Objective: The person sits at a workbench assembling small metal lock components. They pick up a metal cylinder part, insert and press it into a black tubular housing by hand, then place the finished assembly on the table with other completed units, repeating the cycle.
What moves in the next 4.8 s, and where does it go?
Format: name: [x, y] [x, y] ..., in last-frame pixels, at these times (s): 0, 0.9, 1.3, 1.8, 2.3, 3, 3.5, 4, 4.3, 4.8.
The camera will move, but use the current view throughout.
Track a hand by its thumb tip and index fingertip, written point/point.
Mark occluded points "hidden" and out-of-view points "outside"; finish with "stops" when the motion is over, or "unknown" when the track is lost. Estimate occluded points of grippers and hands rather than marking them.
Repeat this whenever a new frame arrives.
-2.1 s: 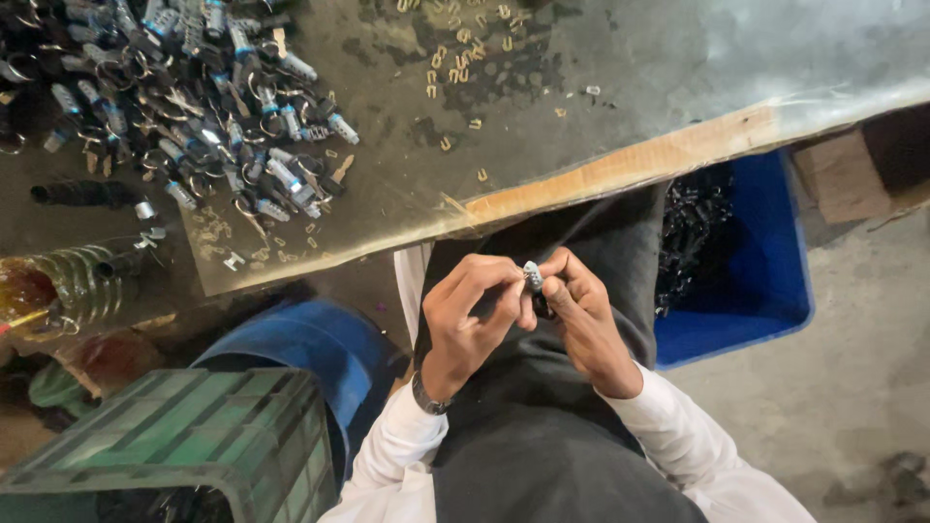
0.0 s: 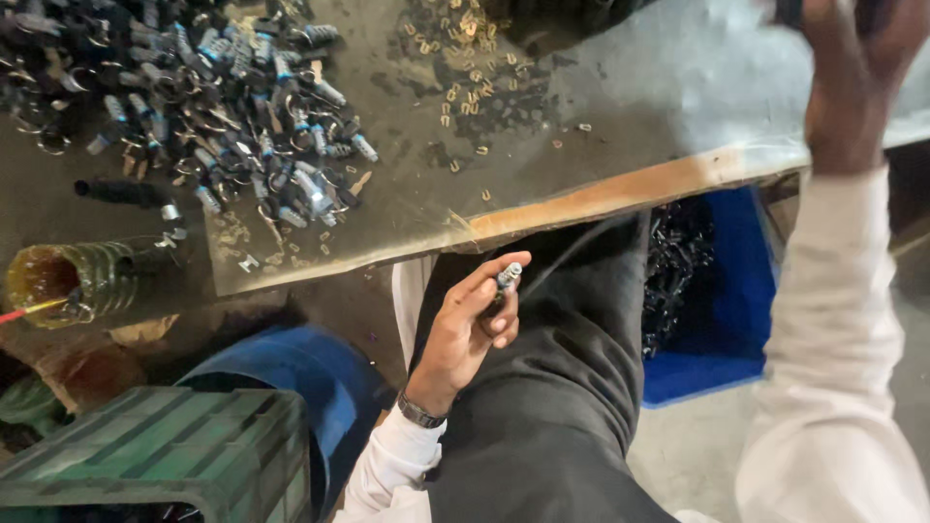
silver lock cylinder with keys: [507, 278] [556, 303] [580, 318] [531, 291] [435, 188] stops
black tubular housing: [814, 12] [587, 303] [611, 319] [601, 294] [571, 182] [590, 282] [597, 271] [577, 286] [574, 292] [570, 289]
small silver H-shaped piece: hidden hidden hidden hidden hidden [565, 277] [547, 281] [546, 288] [552, 292] hidden
left hand: [489, 287]/[521, 265] [545, 310]/[535, 300] [568, 328]/[564, 314] [516, 291]/[531, 294] [438, 206]/[420, 180] [557, 283]/[565, 268] [538, 287]/[538, 274] [549, 300]/[546, 272] [556, 301]/[556, 277] [535, 295]/[520, 245]
right hand: outside [597, 279]/[595, 288] [614, 292]/[609, 305] [631, 270]/[592, 280] [551, 183]/[566, 160] [563, 297]/[570, 259] [593, 284]/[595, 260] [568, 300]/[576, 275] stops

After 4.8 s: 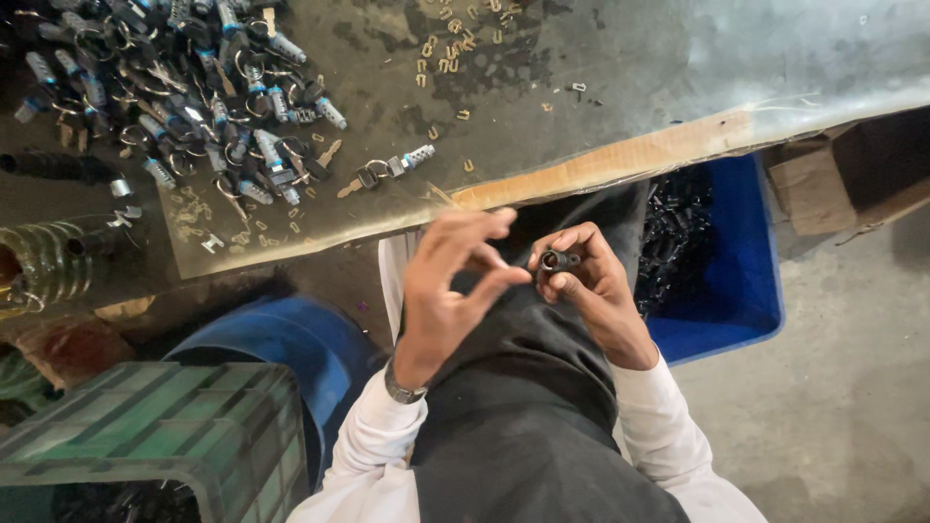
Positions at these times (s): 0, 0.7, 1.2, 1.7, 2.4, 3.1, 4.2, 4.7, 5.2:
silver lock cylinder with keys: [410, 160] [411, 159] [500, 228] [539, 284] [526, 282] [537, 292] hidden hidden hidden
black tubular housing: [559, 261] [538, 263] [524, 259] [573, 282] [566, 276] [574, 292] hidden hidden hidden
silver lock cylinder with keys: [330, 112] [330, 112] [330, 112] [330, 112] [330, 112] [330, 112] [330, 112] [370, 147] [541, 268]
small brass clip: [469, 167] [469, 167] [469, 167] [469, 167] [469, 167] [469, 167] [469, 167] [469, 167] [490, 208]
left hand: [521, 270]/[505, 218] [401, 176]/[394, 152] [482, 243]/[473, 238] [530, 301]/[520, 285] [503, 288]/[530, 308] [521, 297]/[531, 320] [387, 183]/[388, 153] [383, 160]/[369, 140] [475, 229]/[461, 174]
right hand: [551, 276]/[560, 250] [540, 271]/[536, 257] [518, 238]/[512, 226] [545, 286]/[549, 276] [585, 262]/[557, 259] [589, 264]/[584, 271] [696, 251]/[703, 241] [523, 282]/[549, 236] [544, 269]/[505, 267]

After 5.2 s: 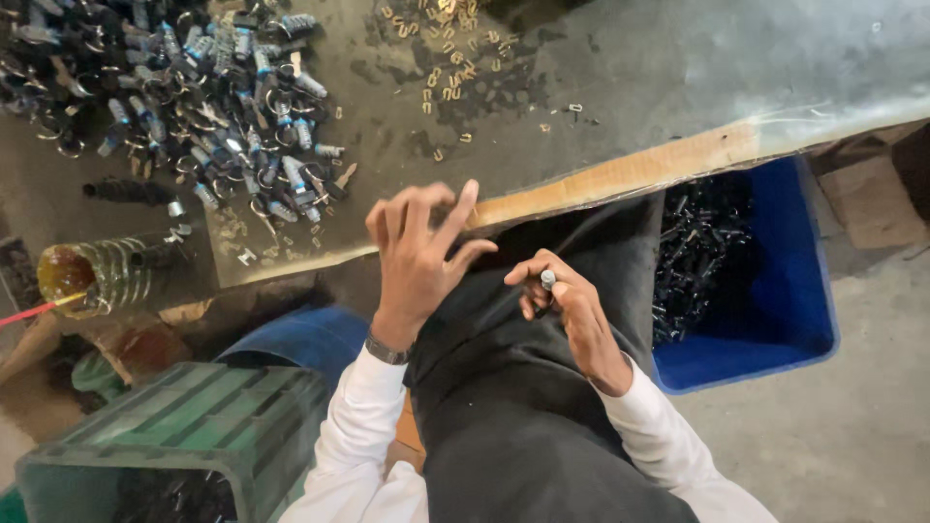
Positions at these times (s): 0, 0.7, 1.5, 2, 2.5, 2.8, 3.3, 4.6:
silver lock cylinder with keys: [548, 282] [538, 284] [533, 284] [508, 297] [490, 293] [471, 259] [528, 301] hidden
black tubular housing: hidden hidden hidden hidden outside [616, 143] [598, 296] hidden
small brass clip: [491, 224] [519, 275] hidden hidden hidden hidden hidden hidden
left hand: [485, 244]/[469, 192] [510, 279]/[506, 267] [518, 284]/[516, 275] [503, 300]/[505, 287] [489, 294]/[488, 289] [453, 253]/[484, 246] [509, 308]/[536, 313] [355, 188]/[351, 164]
right hand: [551, 283]/[513, 280] [544, 291]/[549, 284] [542, 296]/[546, 288] [539, 291]/[552, 260] outside [600, 160]/[652, 131] [624, 292]/[617, 267] [735, 266]/[741, 263]

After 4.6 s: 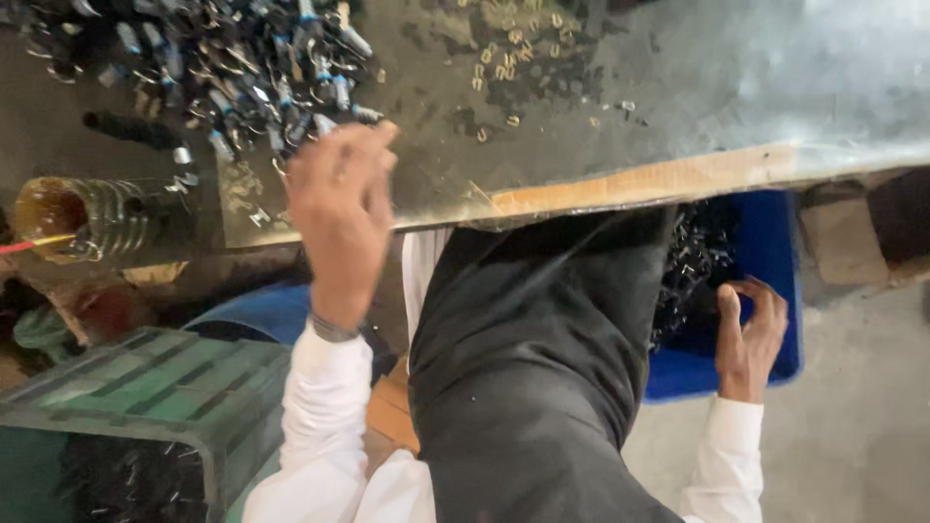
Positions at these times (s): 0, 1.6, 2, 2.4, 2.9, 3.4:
silver lock cylinder with keys: hidden hidden outside [573, 260] [582, 262] [564, 260]
small brass clip: [481, 135] [481, 135] [481, 135] [481, 135] [508, 194] [533, 246]
right hand: [734, 284]/[737, 281] [577, 280]/[571, 279] [569, 296]/[551, 297] [565, 261]/[527, 219] [590, 262]/[554, 263] [564, 278]/[552, 258]

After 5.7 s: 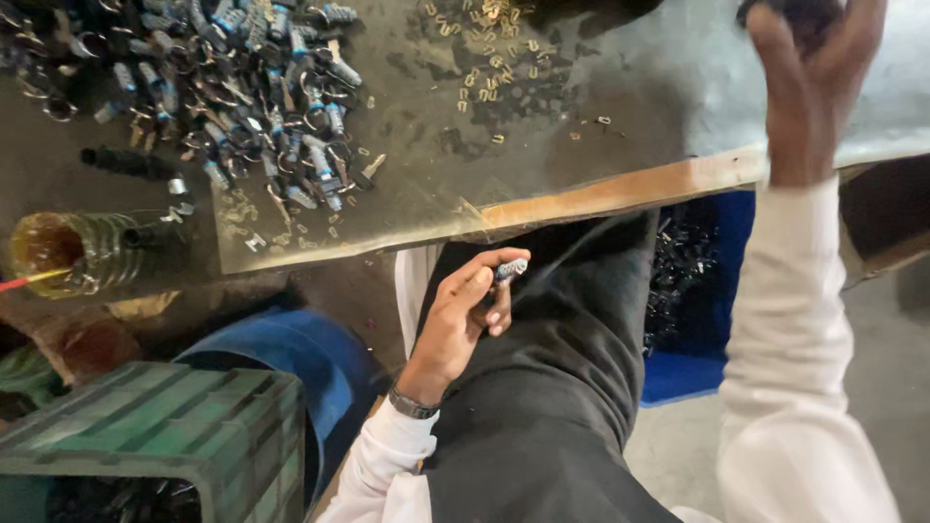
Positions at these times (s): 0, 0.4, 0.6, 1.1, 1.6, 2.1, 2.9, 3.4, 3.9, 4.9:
silver lock cylinder with keys: [509, 270] [547, 292] [553, 315] [562, 304] [674, 309] hidden hidden hidden hidden hidden
black tubular housing: [785, 15] [650, 278] [609, 296] [593, 305] [703, 316] hidden hidden hidden hidden hidden
silver lock cylinder with keys: [318, 160] [318, 160] [318, 160] [318, 160] [318, 160] [318, 150] [597, 285] [559, 268] [563, 283] [553, 294]
small brass clip: [497, 139] [497, 139] [497, 139] [497, 139] [497, 139] [497, 139] hidden hidden [527, 279] hidden
left hand: [495, 277]/[521, 261] [531, 304]/[547, 306] [538, 316]/[548, 318] [545, 311]/[540, 300] [547, 297]/[543, 268] [381, 186]/[373, 178] [520, 206]/[502, 143] [497, 271]/[498, 262] [517, 280]/[517, 274] [544, 297]/[545, 269]
right hand: [755, 5]/outside [684, 265]/[663, 258] [639, 271]/[630, 274] [598, 279]/[598, 289] [717, 292]/[705, 303] [611, 281]/[596, 275] [574, 278]/[558, 283] [562, 277]/[547, 263] [577, 282]/[563, 279] [548, 314]/[560, 300]

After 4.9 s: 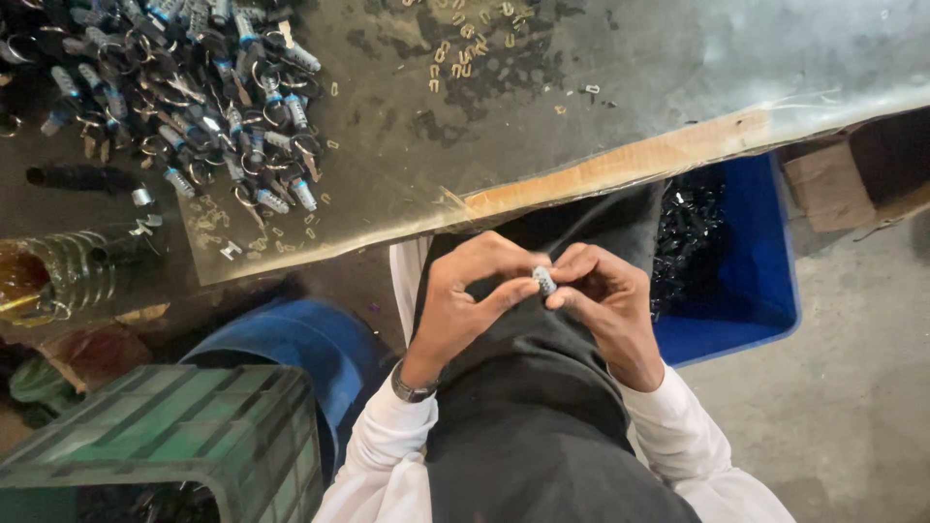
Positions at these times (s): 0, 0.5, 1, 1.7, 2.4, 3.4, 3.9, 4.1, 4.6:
silver lock cylinder with keys: [543, 282] [496, 280] [475, 246] [517, 263] [554, 284] [595, 288] [579, 285] [585, 288] [586, 292]
black tubular housing: hidden hidden outside [596, 264] [588, 289] [625, 289] [610, 287] [616, 286] [618, 290]
left hand: [536, 283]/[535, 253] [501, 285]/[496, 269] [473, 257]/[491, 230] [509, 282]/[526, 278] [543, 290]/[545, 289] [569, 293]/[571, 288] [567, 291]/[564, 284] [565, 295]/[562, 285] [569, 298]/[567, 292]
right hand: [543, 297]/[555, 282] outside outside [630, 275]/[592, 241] [614, 270]/[604, 266] [630, 256]/[627, 278] [636, 253]/[623, 271] [634, 257]/[627, 273] [616, 256]/[613, 272]

